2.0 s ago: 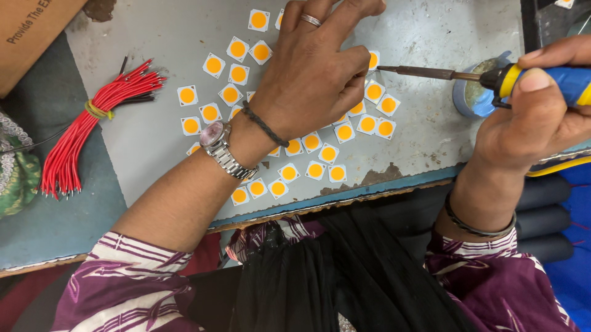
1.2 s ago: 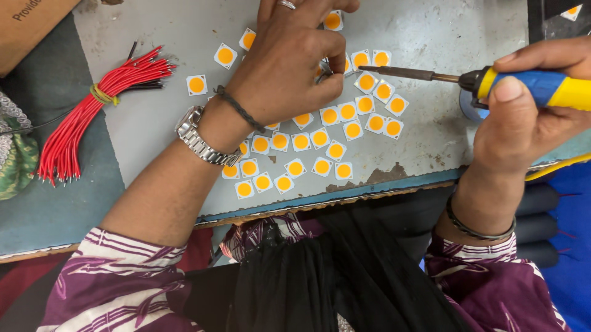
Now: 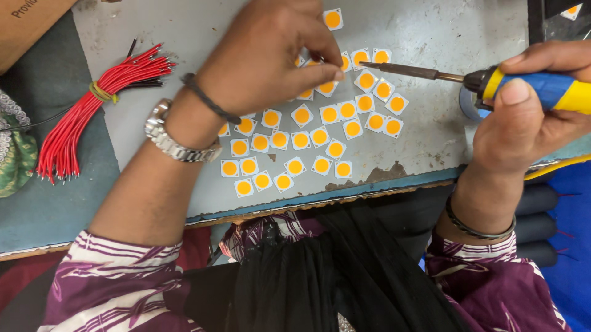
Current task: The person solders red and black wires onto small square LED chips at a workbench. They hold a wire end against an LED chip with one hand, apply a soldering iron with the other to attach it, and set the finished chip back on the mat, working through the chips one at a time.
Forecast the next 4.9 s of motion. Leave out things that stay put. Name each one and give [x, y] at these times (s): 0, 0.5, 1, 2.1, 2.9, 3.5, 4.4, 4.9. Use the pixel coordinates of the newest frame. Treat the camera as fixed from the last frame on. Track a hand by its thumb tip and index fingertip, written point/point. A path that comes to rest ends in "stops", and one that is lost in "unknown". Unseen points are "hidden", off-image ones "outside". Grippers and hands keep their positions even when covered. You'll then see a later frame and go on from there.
blue and yellow soldering iron: [492, 85] [511, 78] [500, 85] [526, 86] [511, 84] [526, 85] [538, 98] [525, 105]
left hand: [332, 72]/[329, 65] [326, 55]/[327, 47] [331, 80]/[330, 82] [341, 66]/[334, 64] [360, 83]/[352, 80] [368, 83]/[360, 79] [368, 98]/[363, 94] [369, 104]/[361, 97]
right hand: [510, 84]/[512, 71] [539, 78]/[528, 64] [527, 82]/[529, 66] [556, 82]/[547, 70] [537, 82]/[531, 70] [558, 84]/[541, 76] [565, 102]/[556, 111] [555, 106]/[541, 111]

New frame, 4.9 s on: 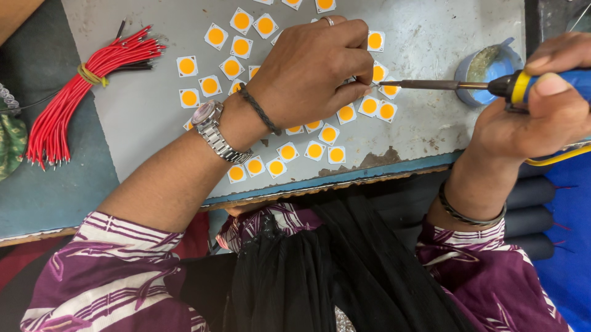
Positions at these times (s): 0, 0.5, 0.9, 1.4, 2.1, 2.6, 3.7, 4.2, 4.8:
blue and yellow soldering iron: [520, 88] [527, 86] [525, 81] [566, 62] [570, 118] [538, 116] [533, 115] [524, 110] [516, 112]
left hand: [363, 89]/[355, 81] [338, 60]/[329, 51] [340, 62]/[326, 51] [370, 87]/[370, 84] [381, 99]/[372, 100] [377, 101]/[367, 100] [358, 94]/[350, 94] [361, 100]/[349, 99] [362, 99]/[352, 100]
right hand: [550, 87]/[536, 93] [553, 88]/[545, 82] [552, 80]/[550, 66] [590, 76]/outside outside [568, 118]/[581, 103] [562, 117]/[565, 102] [550, 113]/[560, 93] [544, 116]/[557, 97]

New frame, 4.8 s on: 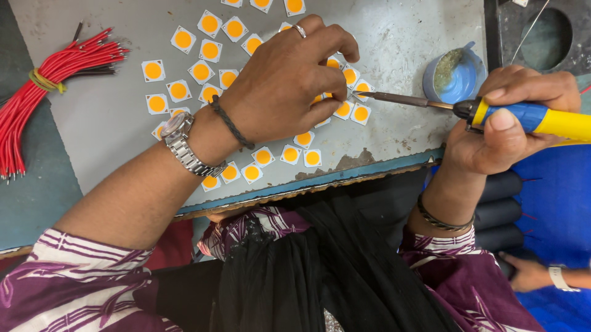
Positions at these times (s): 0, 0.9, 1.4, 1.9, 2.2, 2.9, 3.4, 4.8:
blue and yellow soldering iron: [480, 113] [478, 124] [481, 123] [501, 121] [502, 117] [484, 118] [487, 119] [501, 126]
left hand: [336, 102]/[325, 104] [335, 110]/[328, 111] [336, 108]/[329, 108] [338, 95]/[333, 91] [345, 111]/[342, 106] [347, 110]/[339, 109] [350, 108]/[340, 106] [342, 124]/[331, 130]
right hand: [504, 116]/[516, 97] [499, 126]/[510, 105] [506, 123]/[515, 104] [523, 127]/[527, 108] [528, 118]/[528, 102] [511, 117]/[517, 100] [516, 116]/[521, 102] [519, 128]/[513, 112]

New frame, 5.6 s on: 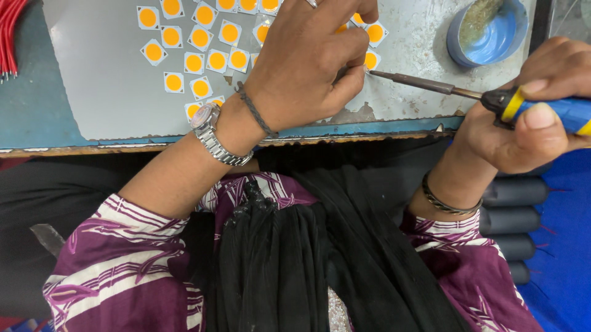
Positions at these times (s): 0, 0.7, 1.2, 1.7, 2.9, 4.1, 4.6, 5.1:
blue and yellow soldering iron: [513, 105] [517, 104] [530, 101] [552, 46] [396, 76] [494, 106] [476, 97] [472, 96]
left hand: [348, 62]/[336, 66] [351, 46]/[340, 49] [348, 33]/[341, 32] unknown
right hand: [532, 110]/[536, 94] [539, 108]/[542, 91] [552, 103]/[555, 85] [568, 72]/[539, 58] [346, 102]/[394, 95] [518, 123]/[545, 95] [504, 96]/[522, 84] [492, 97]/[516, 82]

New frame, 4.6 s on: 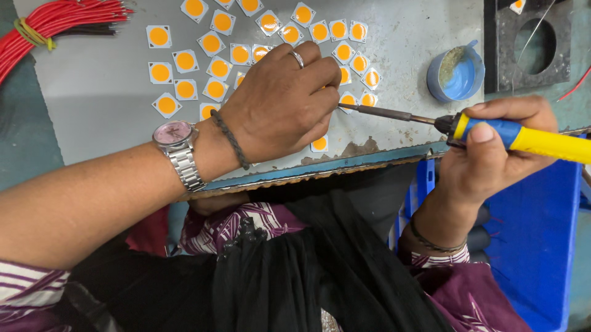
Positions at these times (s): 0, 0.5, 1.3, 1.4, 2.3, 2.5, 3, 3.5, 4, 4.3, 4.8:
blue and yellow soldering iron: [461, 127] [459, 127] [476, 111] [476, 111] [474, 104] [459, 96] [451, 92] [448, 92] [451, 95] [450, 95] [442, 99]
left hand: [322, 113]/[324, 103] [322, 111]/[323, 101] [333, 77]/[328, 77] [330, 80]/[325, 79] [322, 63]/[315, 65] [319, 65]/[309, 69] [319, 61]/[310, 66] [324, 57]/[316, 60] [310, 47]/[309, 54] [303, 55]/[300, 53] [305, 64]/[295, 68]
right hand: [486, 127]/[492, 115] [479, 128]/[489, 114] [497, 113]/[508, 103] [496, 112]/[507, 102] [495, 104]/[504, 94] [480, 100]/[487, 90] [472, 91]/[477, 82] [465, 93]/[471, 84] [467, 96]/[477, 83] [472, 99]/[478, 87] [458, 104]/[466, 91]

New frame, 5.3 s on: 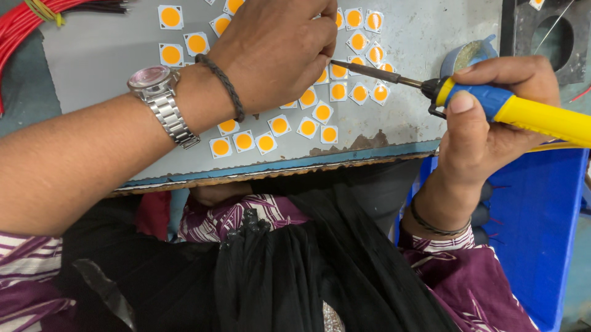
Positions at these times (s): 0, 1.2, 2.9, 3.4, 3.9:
blue and yellow soldering iron: [444, 92] [466, 113] [458, 112] [467, 114] [469, 115]
left hand: [316, 49]/[307, 58] [323, 65]/[326, 65] unknown
right hand: [459, 97]/[467, 87] [486, 120]/[494, 107] [477, 119]/[492, 100] [485, 117]/[494, 105] [489, 120]/[500, 106]

